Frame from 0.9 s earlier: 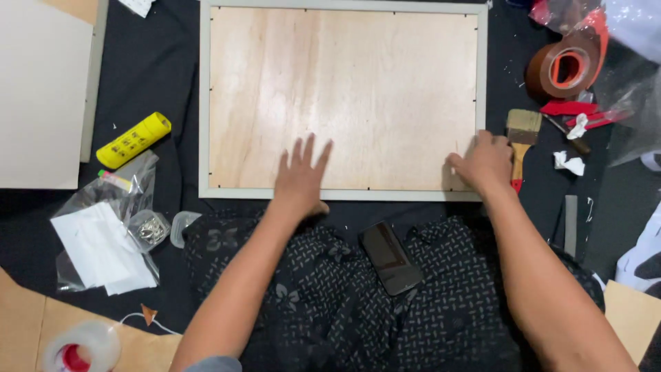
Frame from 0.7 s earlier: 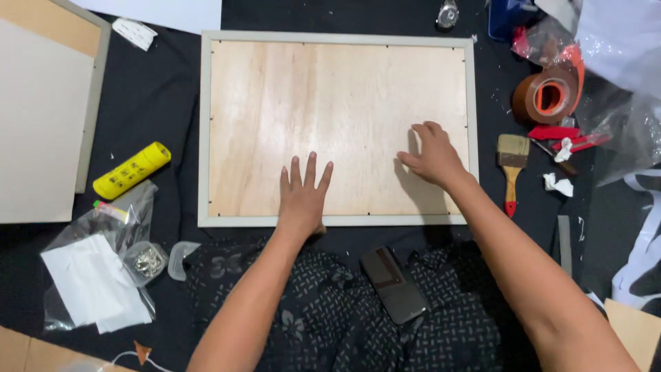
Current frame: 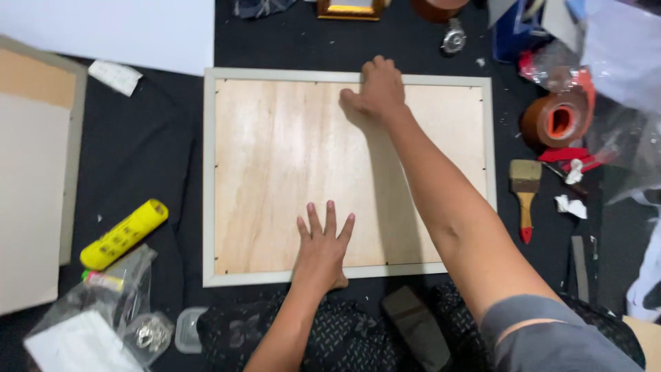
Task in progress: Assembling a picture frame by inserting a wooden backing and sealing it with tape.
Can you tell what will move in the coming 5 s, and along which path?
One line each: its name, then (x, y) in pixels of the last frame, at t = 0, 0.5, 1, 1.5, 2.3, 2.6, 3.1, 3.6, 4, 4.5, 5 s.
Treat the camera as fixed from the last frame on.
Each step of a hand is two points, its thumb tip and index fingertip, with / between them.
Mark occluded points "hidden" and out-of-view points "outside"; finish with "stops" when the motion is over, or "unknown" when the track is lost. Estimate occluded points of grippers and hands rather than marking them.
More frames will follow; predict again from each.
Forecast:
orange tape dispenser with brown tape: (561, 118) (561, 118) (558, 120) (549, 120) (580, 234) (535, 235) (543, 207) (549, 205) (461, 189) (347, 109) (329, 81)
black smartphone: (416, 327) (416, 327) (416, 327) (416, 327) (416, 327) (416, 327) (425, 345) (392, 326) stops
left hand: (337, 280)/(350, 215) (360, 273)/(351, 211) (348, 224)/(318, 181) (345, 220)/(320, 179) (354, 250)/(340, 215) (345, 277)/(353, 244) (440, 314)/(377, 293) (376, 301)/(361, 253) (341, 283)/(349, 221) (340, 280)/(348, 216) (342, 276)/(349, 214)
right hand: (347, 93)/(365, 79) (525, 120)/(521, 120) (583, 114)/(614, 77) (565, 127)/(579, 92) (589, 235)/(581, 211) (538, 243)/(529, 223) (546, 210)/(540, 206) (529, 209)/(532, 208) (460, 193)/(459, 186) (348, 118)/(355, 109) (338, 81)/(336, 72)

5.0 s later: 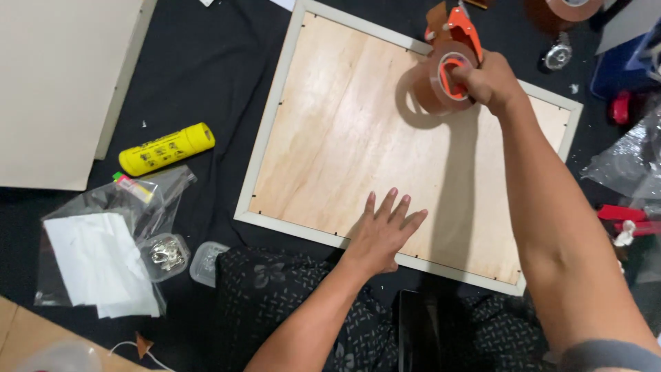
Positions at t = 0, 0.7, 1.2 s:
orange tape dispenser with brown tape: (449, 70) (534, 226) (518, 271)
left hand: (390, 267)/(422, 210) (404, 261)/(426, 215) (450, 245)/(442, 240)
right hand: (458, 73)/(456, 63) (548, 235)/(549, 209) (521, 299)/(537, 261)

